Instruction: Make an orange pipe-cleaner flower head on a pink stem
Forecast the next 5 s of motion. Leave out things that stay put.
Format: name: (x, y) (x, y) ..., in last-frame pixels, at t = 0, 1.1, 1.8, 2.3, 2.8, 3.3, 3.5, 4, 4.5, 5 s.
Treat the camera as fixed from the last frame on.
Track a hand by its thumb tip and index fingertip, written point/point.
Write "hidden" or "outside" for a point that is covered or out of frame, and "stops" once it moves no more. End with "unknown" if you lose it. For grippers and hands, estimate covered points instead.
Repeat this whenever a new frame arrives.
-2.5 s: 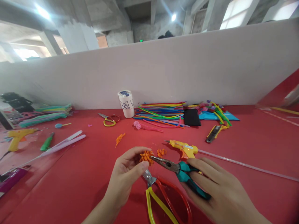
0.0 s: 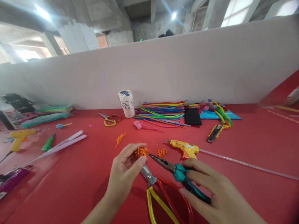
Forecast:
right hand: (185, 182)/(179, 183) (185, 181)/(179, 182) (186, 179)/(182, 181) (187, 180)/(182, 181) (187, 180)/(180, 182) (189, 179)/(185, 183) (189, 180)/(186, 184) (190, 180)/(184, 182) (189, 180)/(184, 182) (188, 180)/(182, 183)

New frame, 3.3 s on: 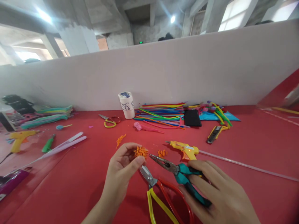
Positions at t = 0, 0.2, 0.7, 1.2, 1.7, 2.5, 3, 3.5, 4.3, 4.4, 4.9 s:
orange pipe-cleaner flower on pink stem: (141, 152) (145, 154) stops
left hand: (143, 156)/(141, 147) (145, 159)/(145, 148) (147, 159)/(147, 148) (146, 159)/(146, 149) (148, 160)/(148, 151) (147, 158)/(146, 150) (144, 155)/(144, 148) (147, 158)/(146, 150) (146, 156)/(146, 151) (144, 154)/(144, 149) (148, 159)/(145, 148)
right hand: (189, 180)/(185, 184) (189, 181)/(186, 186) (190, 181)/(184, 183) (189, 181)/(184, 183) (188, 181)/(182, 184) (186, 182)/(181, 182) (188, 181)/(183, 182) (188, 180)/(180, 183) (196, 184)/(184, 180) (191, 182)/(184, 177) (190, 178)/(186, 181)

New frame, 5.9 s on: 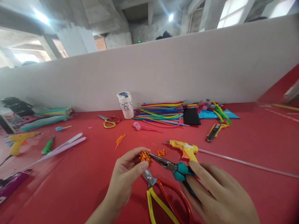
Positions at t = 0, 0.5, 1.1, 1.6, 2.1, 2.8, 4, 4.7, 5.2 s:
orange pipe-cleaner flower on pink stem: (145, 157) (144, 155) (139, 149) (145, 155) (146, 157) (142, 153) (145, 158) stops
left hand: (148, 162)/(147, 151) (147, 161)/(144, 150) (139, 153)/(137, 146) (146, 159)/(145, 149) (146, 159)/(145, 151) (143, 157)/(141, 147) (148, 162)/(149, 152) stops
right hand: (189, 182)/(182, 181) (187, 178)/(184, 177) (188, 176)/(186, 177) (189, 178)/(185, 183) (187, 181)/(182, 179) (189, 175)/(187, 177) (187, 178)/(182, 181) (187, 178)/(182, 180) (183, 182)/(181, 189)

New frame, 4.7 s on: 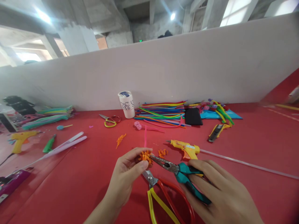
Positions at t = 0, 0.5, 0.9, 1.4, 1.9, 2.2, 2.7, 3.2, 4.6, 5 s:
left hand: (148, 161)/(150, 151) (148, 161)/(150, 151) (149, 160)/(151, 151) (148, 159)/(150, 151) (147, 158)/(149, 151) (148, 159)/(151, 151) (148, 159)/(150, 153) (146, 157)/(148, 152) (147, 159)/(149, 154) (144, 155)/(144, 150)
right hand: (189, 179)/(183, 181) (184, 183)/(183, 190) (189, 181)/(183, 182) (188, 180)/(182, 177) (191, 177)/(186, 181) (190, 178)/(185, 181) (191, 180)/(184, 179) (188, 177)/(186, 174) (190, 180)/(184, 178) (189, 176)/(187, 176)

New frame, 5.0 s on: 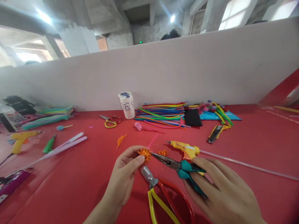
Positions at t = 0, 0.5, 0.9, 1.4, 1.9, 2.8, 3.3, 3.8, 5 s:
left hand: (144, 156)/(145, 151) (148, 158)/(146, 151) (149, 160)/(147, 152) (150, 159)/(147, 152) (146, 157)/(145, 146) (150, 160)/(147, 149) (150, 160)/(147, 150) (151, 161)/(148, 150) (149, 159)/(148, 152)
right hand: (189, 177)/(187, 176) (188, 176)/(183, 179) (189, 177)/(184, 182) (196, 180)/(186, 179) (190, 174)/(186, 176) (188, 178)/(185, 181) stops

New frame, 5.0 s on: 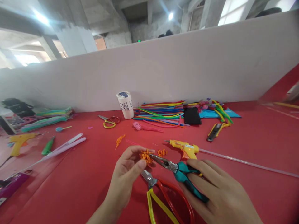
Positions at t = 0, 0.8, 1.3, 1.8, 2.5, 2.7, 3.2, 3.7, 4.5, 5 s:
left hand: (146, 159)/(146, 152) (146, 157)/(144, 152) (144, 155)/(142, 151) (142, 153)/(143, 151) (143, 158)/(146, 153) (144, 158)/(146, 153) (142, 156)/(146, 153) (144, 158)/(146, 152) (145, 157)/(147, 152) (142, 152)/(143, 149)
right hand: (189, 178)/(183, 183) (186, 179)/(180, 178) (185, 176)/(181, 177) (189, 175)/(186, 177) (187, 177)/(184, 179) (188, 178)/(184, 180) (187, 179)/(182, 181) (186, 178)/(182, 181) (189, 180)/(181, 181) (190, 175)/(184, 176)

